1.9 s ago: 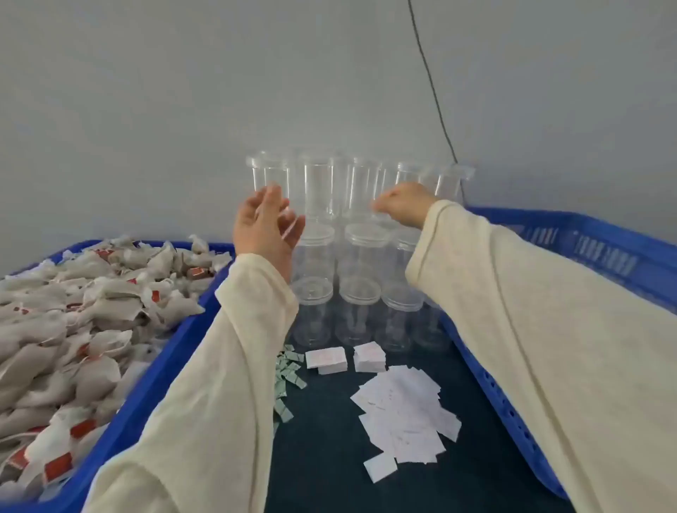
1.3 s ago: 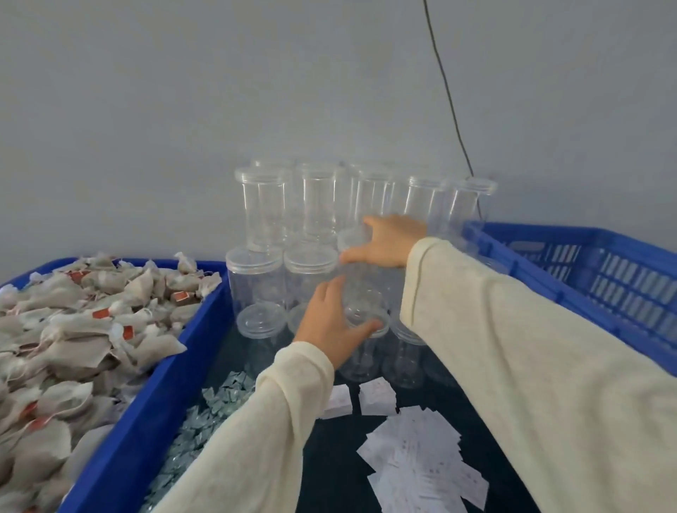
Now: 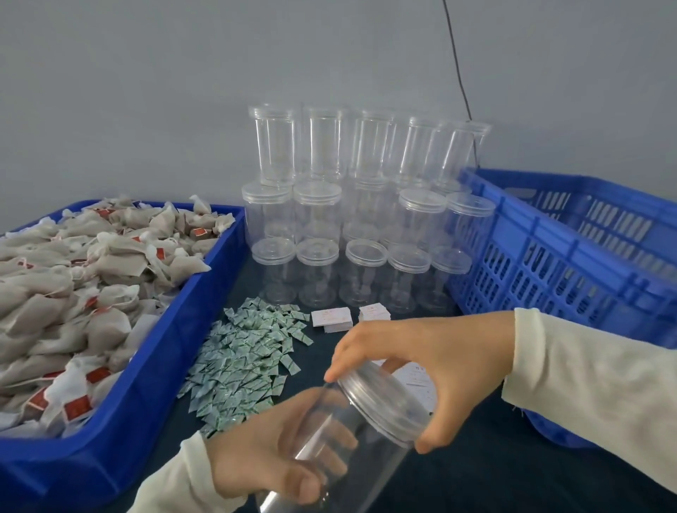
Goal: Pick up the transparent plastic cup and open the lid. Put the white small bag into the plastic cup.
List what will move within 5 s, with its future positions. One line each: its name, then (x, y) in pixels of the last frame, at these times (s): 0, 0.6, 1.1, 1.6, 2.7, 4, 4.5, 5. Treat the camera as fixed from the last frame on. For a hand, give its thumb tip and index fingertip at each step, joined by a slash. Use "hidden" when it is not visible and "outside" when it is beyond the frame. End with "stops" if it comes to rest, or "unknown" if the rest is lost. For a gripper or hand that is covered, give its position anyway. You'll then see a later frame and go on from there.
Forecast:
transparent plastic cup: (341, 453) (319, 416) (320, 383) (305, 379) (133, 391) (146, 368) (138, 364) (123, 360)
clear round plastic lid: (400, 291) (446, 263) (446, 327) (447, 327) hidden hidden hidden hidden
white tea bag with red tag: (186, 267) (186, 267) (186, 267) (186, 267) (173, 266) (136, 346) (149, 396) (138, 391)
left hand: (341, 493)/(354, 399) (338, 464)/(314, 353) (354, 438)/(301, 355) (344, 437)/(282, 350) (194, 443)/(100, 362) (219, 394)/(130, 335) (217, 394)/(106, 336) (210, 393)/(108, 330)

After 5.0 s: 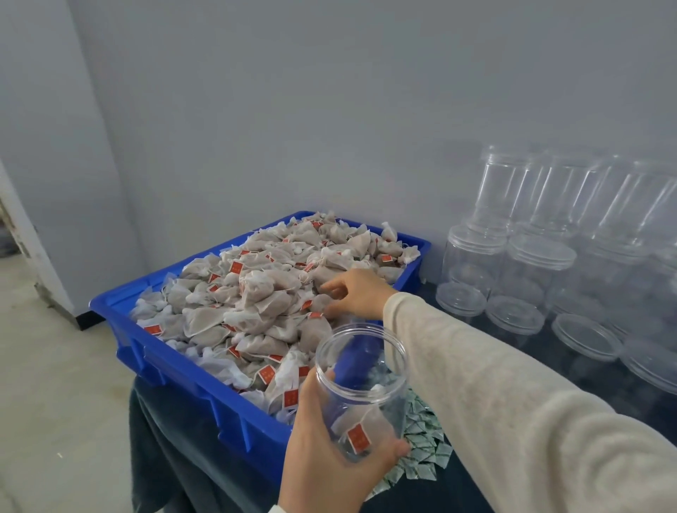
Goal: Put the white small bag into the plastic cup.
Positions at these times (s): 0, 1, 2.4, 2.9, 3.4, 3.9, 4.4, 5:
transparent plastic cup: (361, 393) (365, 391) (364, 386) (365, 390) (365, 392) (370, 388) (378, 389) (376, 385)
white tea bag with red tag: (326, 304) (366, 251) (373, 411) (373, 414) (374, 416) (379, 410) (384, 411) (386, 415)
white tea bag with red tag: hidden hidden hidden (342, 246) (348, 239) (372, 292) (374, 339) (379, 378)
left hand: (430, 468)/(349, 355) (433, 459)/(358, 356) (424, 455)/(360, 355) unknown
right hand: (320, 311)/(318, 288) (373, 248)/(375, 246) (349, 266)/(355, 274) (334, 254)/(334, 236) (351, 239)/(349, 244) (374, 301)/(372, 295) (372, 339)/(374, 332) (372, 323)/(373, 323)

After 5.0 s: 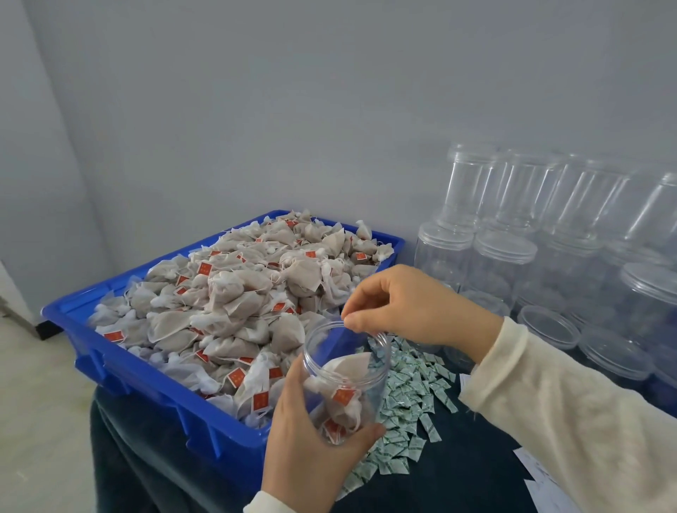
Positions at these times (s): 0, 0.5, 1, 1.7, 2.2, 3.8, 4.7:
white tea bag with red tag: (347, 377) (335, 369) (340, 371) (341, 370) (342, 386) hidden hidden
white tea bag with red tag: (303, 277) (299, 274) (301, 279) (347, 248) (351, 328) (327, 367) (333, 376)
white tea bag with red tag: hidden hidden hidden hidden hidden (299, 287) (346, 255)
left hand: (395, 443)/(324, 345) (394, 439)/(304, 343) (323, 390)/(292, 345) (398, 442)/(318, 346) (391, 447)/(315, 344) (372, 412)/(289, 349) (392, 445)/(322, 356)
right hand: (341, 321)/(340, 321) (294, 283)/(298, 257) (305, 269)/(302, 266) (345, 247)/(348, 244) (339, 323)/(340, 317) (300, 278)/(301, 278) (340, 253)/(341, 234)

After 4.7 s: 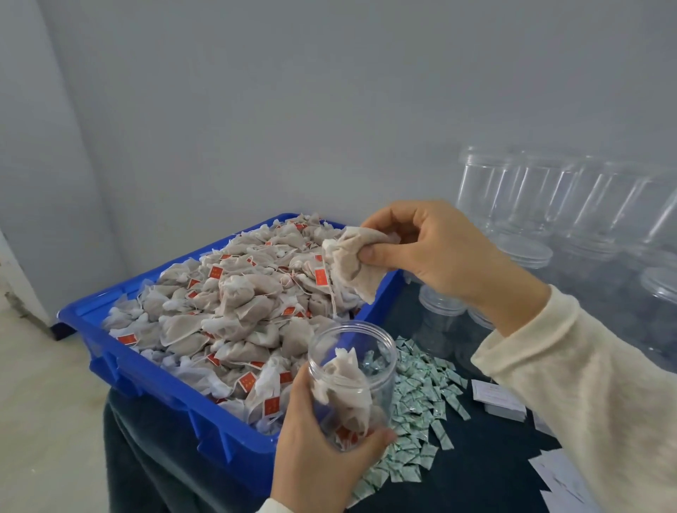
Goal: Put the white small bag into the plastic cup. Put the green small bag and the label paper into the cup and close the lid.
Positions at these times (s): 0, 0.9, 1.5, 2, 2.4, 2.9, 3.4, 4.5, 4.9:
transparent plastic cup: (352, 387) (353, 397) (388, 422) (395, 438) (415, 447) (451, 454) (539, 489) (481, 448) (485, 448)
white tea bag with red tag: (358, 260) (350, 370) (389, 413) (397, 426) (418, 434) (453, 442) (542, 474) (482, 435) (487, 436)
small green sachet: hidden hidden hidden (436, 431) (446, 383) (469, 458) (563, 497) (501, 453) (506, 455)
white label paper with red print: hidden hidden hidden hidden hidden hidden (549, 411) (513, 389) (516, 392)
left hand: (406, 455)/(334, 362) (405, 451)/(330, 356) (438, 500)/(370, 392) outside/(369, 402) outside/(390, 405) outside/(433, 420) outside/(518, 446) outside/(466, 413) outside/(470, 415)
right hand: (352, 258)/(353, 239) (339, 359)/(330, 359) (441, 376)/(434, 377) (434, 435)/(440, 431) (446, 381)/(450, 384) (486, 401)/(488, 408) outside/(594, 495) (493, 383)/(493, 380) (494, 372)/(497, 379)

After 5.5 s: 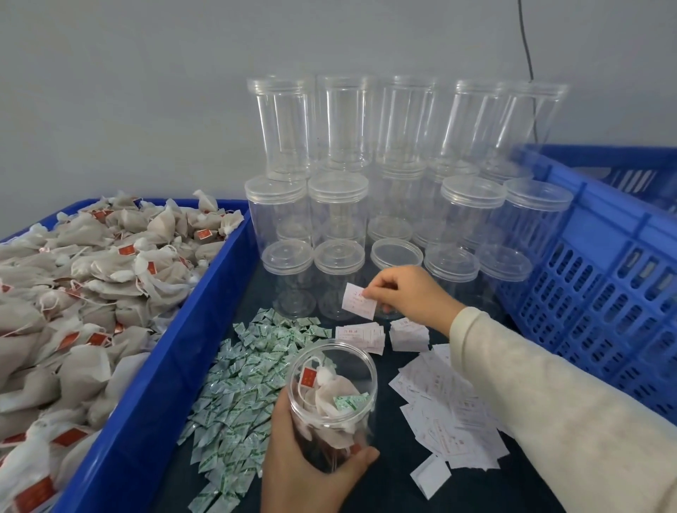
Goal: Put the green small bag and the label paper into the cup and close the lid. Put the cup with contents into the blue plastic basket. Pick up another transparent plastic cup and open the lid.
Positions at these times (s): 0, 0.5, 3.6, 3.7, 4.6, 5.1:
transparent plastic cup: (332, 406) (356, 414) hidden hidden hidden hidden
white tea bag with red tag: (332, 393) (355, 424) hidden hidden hidden hidden
white label paper with red print: (360, 301) (384, 447) hidden hidden hidden hidden
transparent plastic cup: (467, 220) (467, 220) (467, 220) (467, 220) (467, 220) (447, 209)
clear round plastic lid: (473, 190) (473, 190) (473, 190) (473, 190) (473, 190) (451, 166)
left hand: (389, 486)/(313, 380) (413, 485)/(334, 376) (478, 423)/(479, 386) (480, 425)/(483, 391) (389, 403)/(388, 369) (407, 367)/(404, 340)
right hand: (362, 293)/(366, 300) (366, 378)/(368, 385) unknown

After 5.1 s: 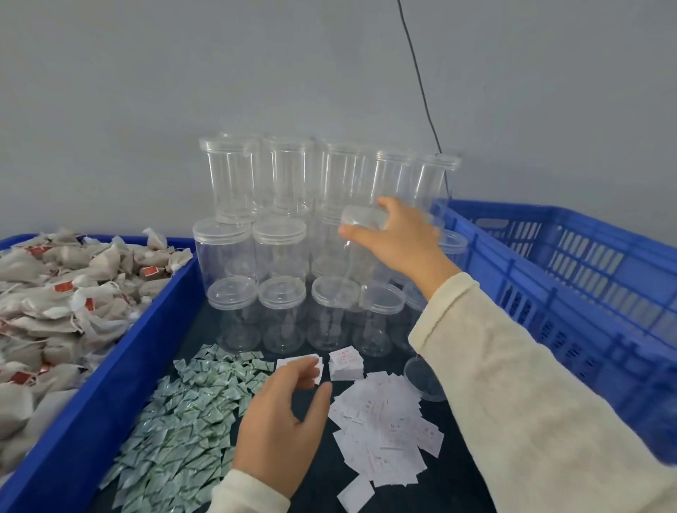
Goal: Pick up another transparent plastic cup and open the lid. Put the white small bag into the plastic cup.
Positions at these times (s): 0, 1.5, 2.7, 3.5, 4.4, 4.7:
transparent plastic cup: (365, 252) (305, 432) (301, 430) (232, 415) (56, 411) (55, 411)
clear round plastic lid: (366, 218) (319, 397) (424, 373) hidden hidden hidden
left hand: (328, 388)/(324, 362) (340, 474)/(309, 384) (333, 488)/(299, 382) (278, 462)/(211, 370) (117, 420)/(15, 356) (113, 419)/(22, 358)
right hand: (339, 224)/(375, 197) (291, 424)/(290, 335) (404, 372)/(433, 378) (317, 320)/(338, 294) (92, 330)/(105, 330) (91, 316)/(100, 322)

